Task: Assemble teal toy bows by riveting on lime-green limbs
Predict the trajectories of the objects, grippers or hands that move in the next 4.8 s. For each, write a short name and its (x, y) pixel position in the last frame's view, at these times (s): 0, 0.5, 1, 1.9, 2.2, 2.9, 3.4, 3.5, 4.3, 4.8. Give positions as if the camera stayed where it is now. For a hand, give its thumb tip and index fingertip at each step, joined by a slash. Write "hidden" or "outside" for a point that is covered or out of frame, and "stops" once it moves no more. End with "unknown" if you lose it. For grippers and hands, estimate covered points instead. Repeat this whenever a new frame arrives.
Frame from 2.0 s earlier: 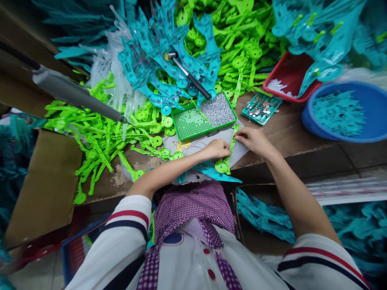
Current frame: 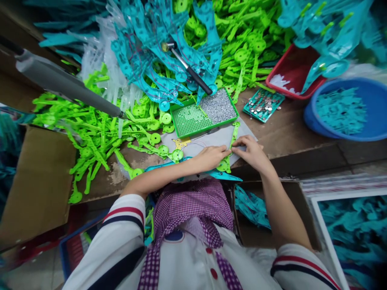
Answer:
left hand: (219, 157)/(231, 152) (224, 160)/(224, 161) (218, 163)/(223, 161) (218, 160)/(222, 161) (214, 163)/(218, 163) (208, 165)/(217, 167) (211, 164)/(216, 165) (208, 163)/(211, 166) (204, 163)/(204, 168) (199, 165)/(207, 168)
right hand: (232, 148)/(233, 147) (229, 149)/(235, 149) (232, 150)/(231, 146) (229, 157)/(228, 154) (228, 159)/(228, 160) (228, 158)/(227, 159) (221, 166)/(217, 163) (222, 167)/(216, 162) (227, 172)/(211, 164) (226, 172)/(213, 163)

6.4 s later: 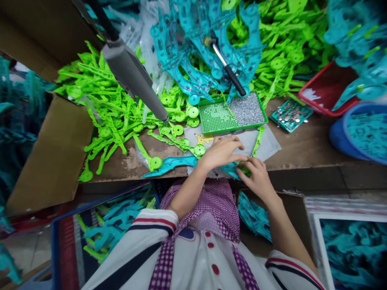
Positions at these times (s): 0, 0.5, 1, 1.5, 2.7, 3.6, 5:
translucent white plastic blade: hidden hidden hidden hidden (298, 153) (265, 149) (263, 149)
left hand: (245, 158)/(243, 152) (195, 158)/(198, 155) (178, 162)/(183, 159) (163, 179)/(167, 176) (255, 147)/(260, 138) (255, 147)/(259, 132) (258, 153)/(260, 134)
right hand: (237, 169)/(236, 167) (232, 98)/(232, 101) (165, 86)/(164, 89) unknown

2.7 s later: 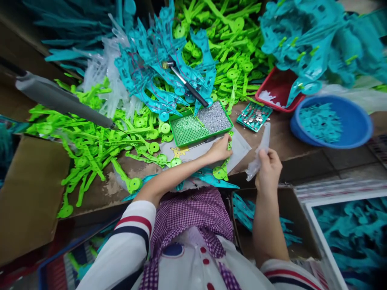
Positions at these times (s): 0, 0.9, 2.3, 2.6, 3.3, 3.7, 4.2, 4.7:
translucent white plastic blade: (260, 153) (233, 154) (234, 153) (233, 154) (231, 156) (225, 155) stops
left hand: (229, 152)/(232, 143) (230, 151)/(231, 136) (233, 157)/(232, 138) (234, 158)/(234, 137) (236, 158)/(234, 138) (188, 172)/(191, 163) (158, 200)/(156, 204) (176, 186)/(172, 182)
right hand: (260, 150)/(259, 151) (233, 155)/(234, 152) (232, 145)/(231, 137) (231, 144)/(227, 138) (234, 143)/(233, 135) (196, 123)/(196, 123) (230, 90)/(236, 95) (239, 85)/(245, 83)

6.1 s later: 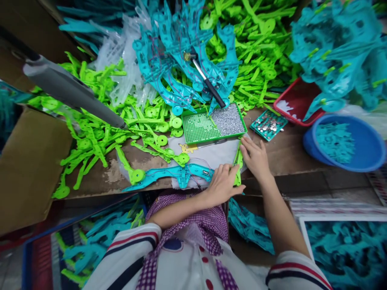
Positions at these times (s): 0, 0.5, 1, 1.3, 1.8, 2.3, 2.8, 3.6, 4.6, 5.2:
left hand: (245, 187)/(240, 166) (241, 184)/(237, 165) (235, 174)/(231, 169) (223, 176)/(222, 173) (217, 174)/(211, 175) (219, 178)/(218, 182) (217, 174)/(219, 169) (228, 175)/(227, 172) (219, 181)/(219, 177) (217, 177)/(218, 179)

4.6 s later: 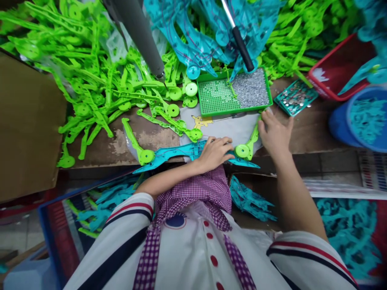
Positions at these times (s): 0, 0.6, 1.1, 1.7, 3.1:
left hand: (233, 156)/(233, 153) (231, 152)/(231, 154) (231, 153)/(230, 155) (250, 150)/(249, 140) (247, 150)/(243, 145)
right hand: (261, 121)/(258, 111) (260, 121)/(259, 111) (260, 121)/(259, 110) (261, 121)/(259, 111) (248, 157)/(244, 163)

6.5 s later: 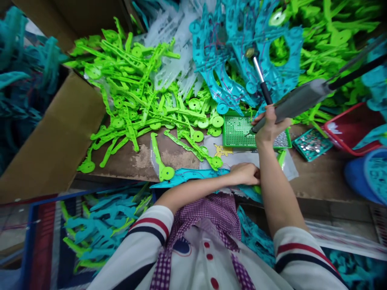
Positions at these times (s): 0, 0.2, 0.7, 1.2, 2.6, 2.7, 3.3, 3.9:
lime-green limb cover half: (281, 161) (279, 166) (275, 177) (275, 176) (266, 186) (270, 182) (274, 176) (275, 176)
gray electric screwdriver: (291, 105) (302, 102) outside (356, 123) (303, 101) (346, 99) (381, 175) (374, 165)
right hand: (272, 105)/(264, 108) (282, 103)/(275, 104) (363, 129)/(345, 130) (335, 126)/(320, 130) (290, 104)/(274, 106) (322, 109)/(300, 108) (344, 173)/(330, 160) (345, 167)/(321, 158)

